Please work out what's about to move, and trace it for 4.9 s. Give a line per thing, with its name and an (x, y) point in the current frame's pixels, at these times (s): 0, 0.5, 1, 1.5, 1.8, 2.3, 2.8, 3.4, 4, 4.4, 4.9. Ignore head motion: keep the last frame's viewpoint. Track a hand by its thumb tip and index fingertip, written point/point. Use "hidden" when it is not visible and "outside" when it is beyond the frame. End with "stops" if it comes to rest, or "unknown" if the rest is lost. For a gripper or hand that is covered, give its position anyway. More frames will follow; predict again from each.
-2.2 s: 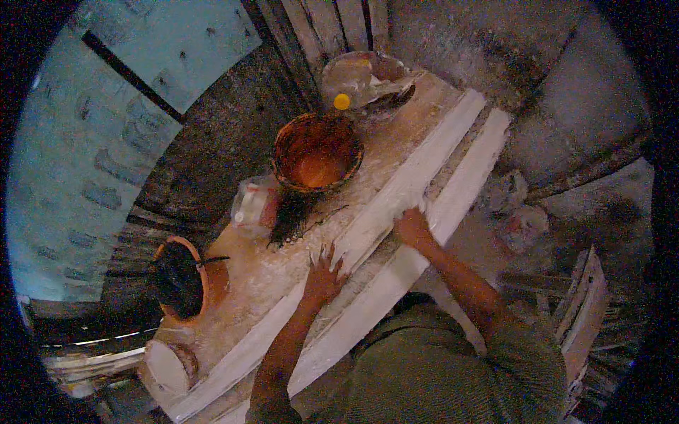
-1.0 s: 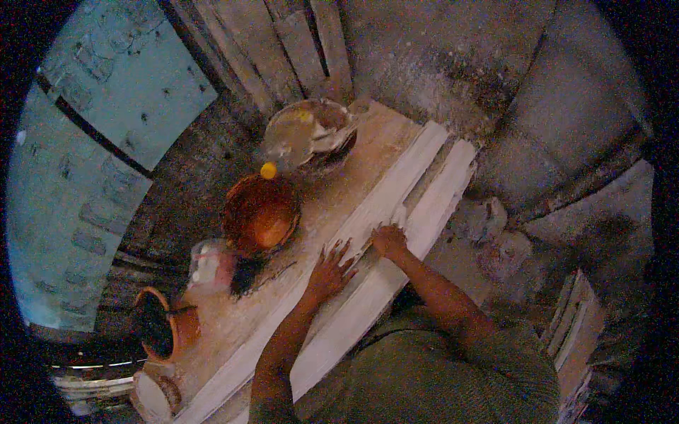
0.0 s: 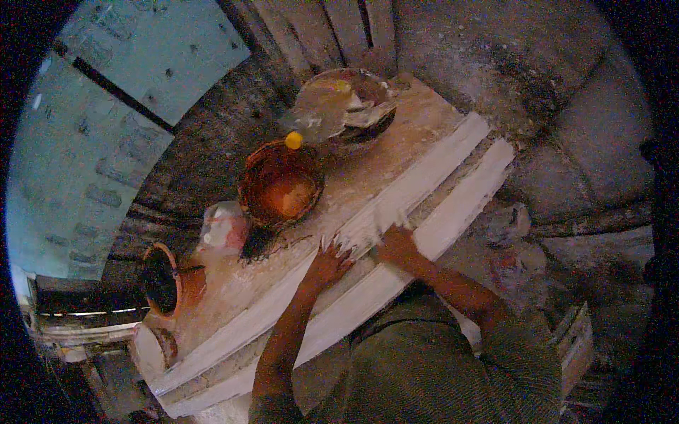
left hand: (353, 263)/(352, 247) (351, 263)/(353, 248) (447, 176)/(445, 162) (428, 206)/(427, 194) (458, 167)/(456, 154) (402, 226)/(397, 207) (312, 307)/(301, 289) (253, 385)/(234, 379) (192, 413)/(187, 407) (181, 418)/(180, 414) (168, 411)/(168, 407)
right hand: (375, 245)/(388, 236) (373, 248)/(386, 247) (457, 149)/(462, 145) (438, 192)/(444, 192) (467, 153)/(468, 151) (498, 130)/(502, 129) (393, 218)/(412, 214) (247, 350)/(233, 329) (180, 370)/(182, 355) (163, 375)/(165, 363) (144, 378)/(147, 369)

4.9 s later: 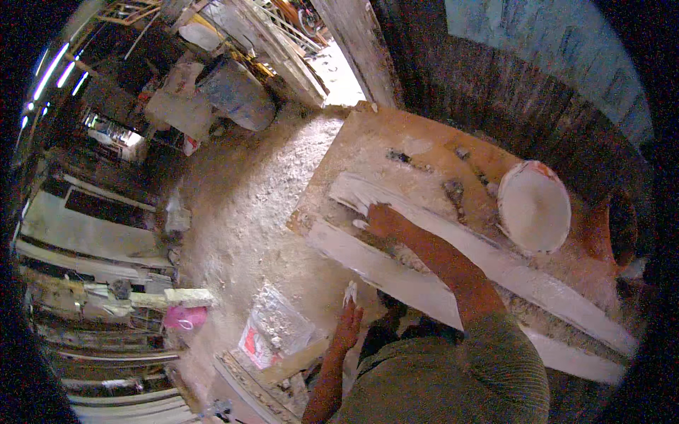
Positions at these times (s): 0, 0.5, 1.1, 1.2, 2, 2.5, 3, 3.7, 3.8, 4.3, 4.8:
left hand: (360, 311)/(349, 296) (350, 313)/(345, 298) (388, 276)/(380, 260) (386, 263)/(380, 246) (382, 214)/(393, 210) (460, 248)/(471, 239) (375, 216)/(386, 201) (415, 243)/(425, 237) (442, 257)/(454, 251) (505, 277)/(513, 266) (431, 247)/(443, 238)
right hand: (358, 222)/(373, 215) (404, 248)/(416, 237) (509, 281)/(520, 272) (498, 269)/(506, 262) (492, 280)/(498, 283) (501, 294)/(510, 300) (427, 235)/(445, 239) (477, 240)/(478, 251) (504, 258)/(503, 269) (537, 300)/(545, 301) (461, 260)/(470, 268)

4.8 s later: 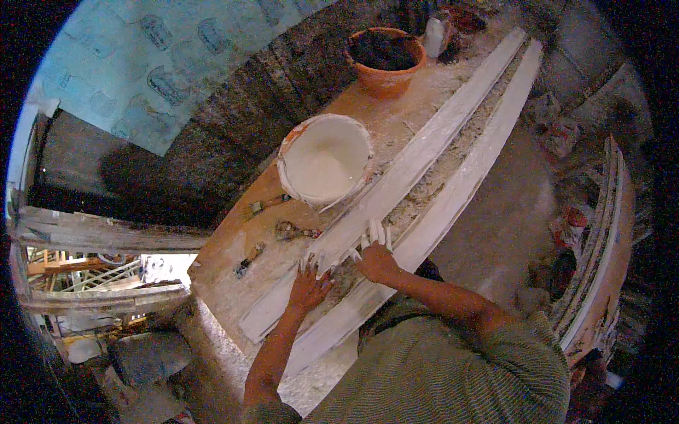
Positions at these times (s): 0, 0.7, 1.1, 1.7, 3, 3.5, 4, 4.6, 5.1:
left hand: (333, 282)/(330, 267) (400, 205)/(392, 189) (352, 264)/(333, 251) (370, 238)/(357, 223) (367, 242)/(359, 224) (391, 218)/(379, 207) (401, 236)/(378, 229) (391, 242)/(367, 237) (393, 228)/(374, 214)
right hand: (353, 258)/(367, 246) (432, 146)/(439, 145) (368, 245)/(372, 233) (381, 247)/(387, 233) (410, 166)/(419, 167) (407, 164)/(419, 164) (410, 183)/(411, 174) (400, 174)/(400, 169) (419, 170)/(425, 161)

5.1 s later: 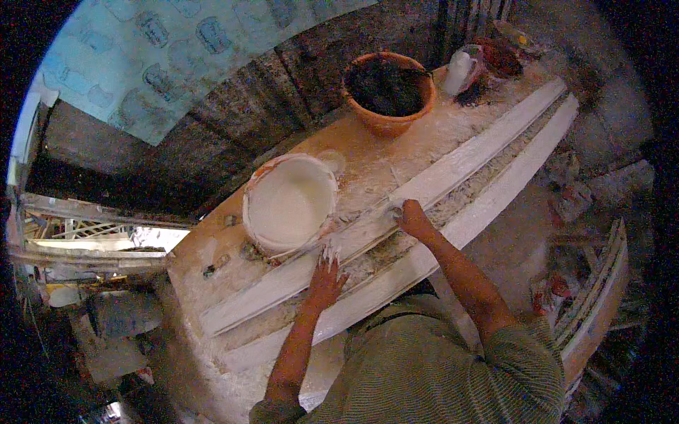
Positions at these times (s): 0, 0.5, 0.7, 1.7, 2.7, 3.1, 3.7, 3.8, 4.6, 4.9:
left hand: (346, 275)/(333, 256) (402, 238)/(400, 220) (368, 264)/(366, 247) (379, 245)/(373, 226) (400, 244)/(396, 225) (342, 284)/(336, 264) (320, 289)/(321, 274) (320, 288)/(321, 274) (369, 247)/(369, 231) (357, 259)/(356, 240)
right hand: (393, 221)/(402, 212) (412, 210)/(422, 205) (388, 230)/(397, 228) (413, 203)/(425, 198) (430, 179)/(440, 183) (350, 264)/(363, 256) (400, 209)/(411, 210) (400, 222)/(406, 222) (377, 246)/(390, 245) (383, 246)/(394, 245)

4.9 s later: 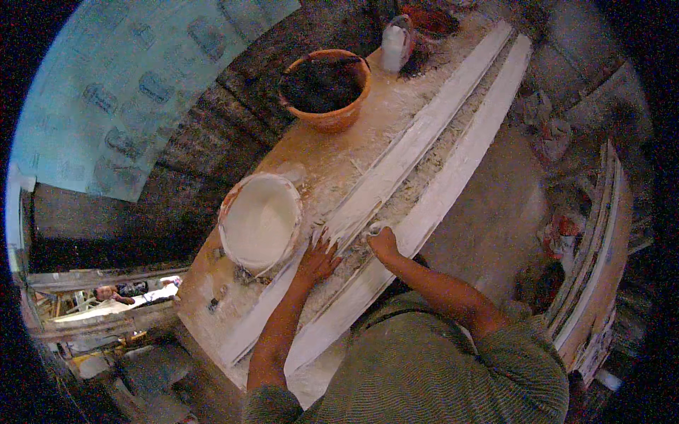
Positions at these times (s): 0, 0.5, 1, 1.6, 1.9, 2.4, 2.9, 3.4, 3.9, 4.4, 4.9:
left hand: (341, 258)/(336, 241) (333, 268)/(325, 252) (322, 281)/(308, 267) (329, 280)/(327, 267) (346, 259)/(345, 245) (360, 242)/(358, 227) (414, 182)/(410, 170) (450, 131)/(437, 121) (392, 192)/(376, 178) (406, 175)/(392, 161) (457, 128)/(446, 115)
right hand: (363, 239)/(374, 236) (365, 230)/(377, 229) (332, 274)/(331, 254) (384, 200)/(393, 190) (361, 237)/(371, 229) (413, 175)/(417, 169) (451, 133)/(455, 136) (456, 116)/(463, 113) (399, 167)/(406, 164) (433, 118)/(436, 117) (442, 103)/(447, 103)

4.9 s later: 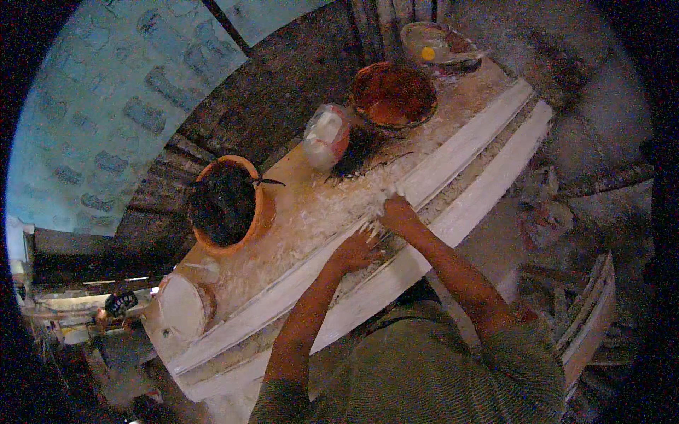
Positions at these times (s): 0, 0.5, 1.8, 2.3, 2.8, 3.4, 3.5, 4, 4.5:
left hand: (383, 256)/(380, 232) (339, 291)/(328, 271) (332, 283)/(325, 266) (375, 248)/(369, 229) (428, 214)/(422, 197) (404, 229)/(396, 211) (422, 211)/(414, 193) unknown
right hand: (379, 216)/(389, 212) (360, 216)/(371, 204) (343, 266)/(355, 254) (378, 212)/(391, 214) (456, 156)/(459, 159) (434, 164)/(441, 167) (458, 144)/(463, 144) (477, 148)/(477, 148) (503, 107)/(505, 108)

